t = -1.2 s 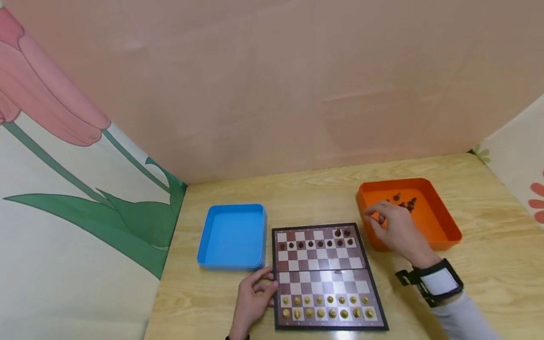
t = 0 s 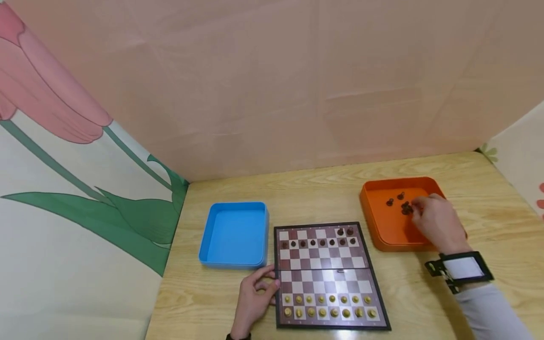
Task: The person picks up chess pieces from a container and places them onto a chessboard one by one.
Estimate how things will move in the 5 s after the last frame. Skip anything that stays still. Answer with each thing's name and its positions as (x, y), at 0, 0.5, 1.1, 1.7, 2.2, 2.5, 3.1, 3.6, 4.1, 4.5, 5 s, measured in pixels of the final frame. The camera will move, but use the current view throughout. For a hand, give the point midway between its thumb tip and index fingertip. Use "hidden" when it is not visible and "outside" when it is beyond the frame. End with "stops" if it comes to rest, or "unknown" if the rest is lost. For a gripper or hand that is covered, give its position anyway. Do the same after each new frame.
dark chess piece: hidden hidden (412, 210) (412, 209) (413, 208) (412, 208) (381, 205) (342, 220) (330, 231) stops
right hand: (428, 207) (428, 208) (428, 210) (426, 211) (427, 212) (429, 209) (397, 207) (357, 222) (344, 230) stops

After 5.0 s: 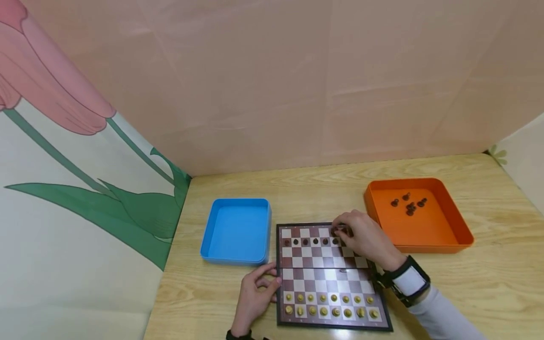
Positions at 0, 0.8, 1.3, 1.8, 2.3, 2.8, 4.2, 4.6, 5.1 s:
dark chess piece: (410, 212) (410, 212) (410, 212) (410, 212) (410, 212) (410, 212) (397, 204) (371, 208) (341, 217)
right hand: (347, 231) (347, 231) (347, 231) (347, 228) (401, 205) (429, 208) (414, 205) (388, 208) (356, 216)

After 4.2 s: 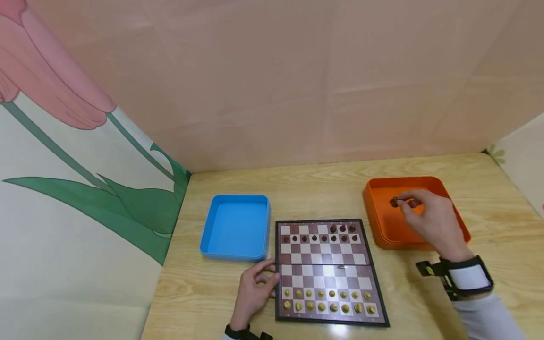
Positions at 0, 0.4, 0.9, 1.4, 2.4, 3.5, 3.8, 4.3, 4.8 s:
dark chess piece: (395, 202) (370, 206) (339, 214) (325, 224) (324, 228) stops
right hand: (412, 203) (386, 206) (354, 214) (340, 222) (337, 226) (397, 200) (419, 198) (433, 202) (437, 205)

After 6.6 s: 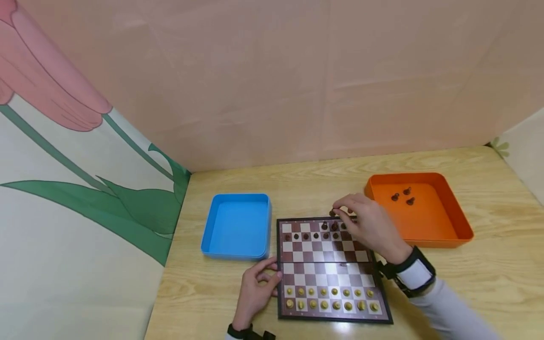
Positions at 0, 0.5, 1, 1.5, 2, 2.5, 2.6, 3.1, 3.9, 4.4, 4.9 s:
dark chess piece: (333, 212) (316, 223) stops
dark chess piece: (411, 201) (411, 201) (411, 201) (411, 201) (411, 201) (411, 201) (411, 201) (409, 201) (408, 197) (378, 198) (341, 206)
right hand: (349, 212) (330, 223) (327, 227) (346, 214) (374, 205) (417, 196) (421, 197) (422, 203) (424, 197) (393, 199) (355, 205)

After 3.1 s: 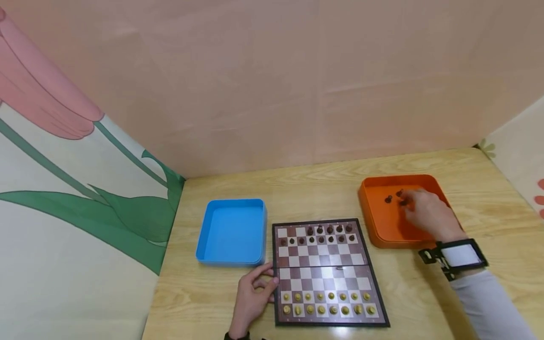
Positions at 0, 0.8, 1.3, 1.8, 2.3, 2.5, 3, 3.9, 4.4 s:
dark chess piece: (403, 202) (402, 199) (373, 201) (337, 209) (316, 216) (311, 219) (304, 227) stops
right hand: (415, 204) (417, 198) (388, 201) (350, 208) (329, 214) (324, 218) (317, 224) (313, 228) (313, 229)

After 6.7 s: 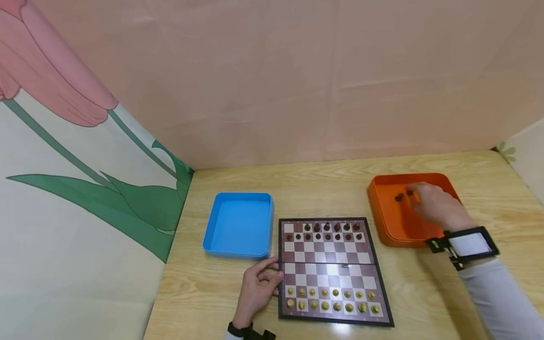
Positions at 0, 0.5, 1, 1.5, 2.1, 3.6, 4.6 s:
dark chess piece: (410, 193) (411, 194) (410, 194) (409, 198) (410, 201) (380, 202) (313, 214)
right hand: (423, 196) (430, 200) (428, 201) (422, 203) (425, 205) (393, 198) (325, 214)

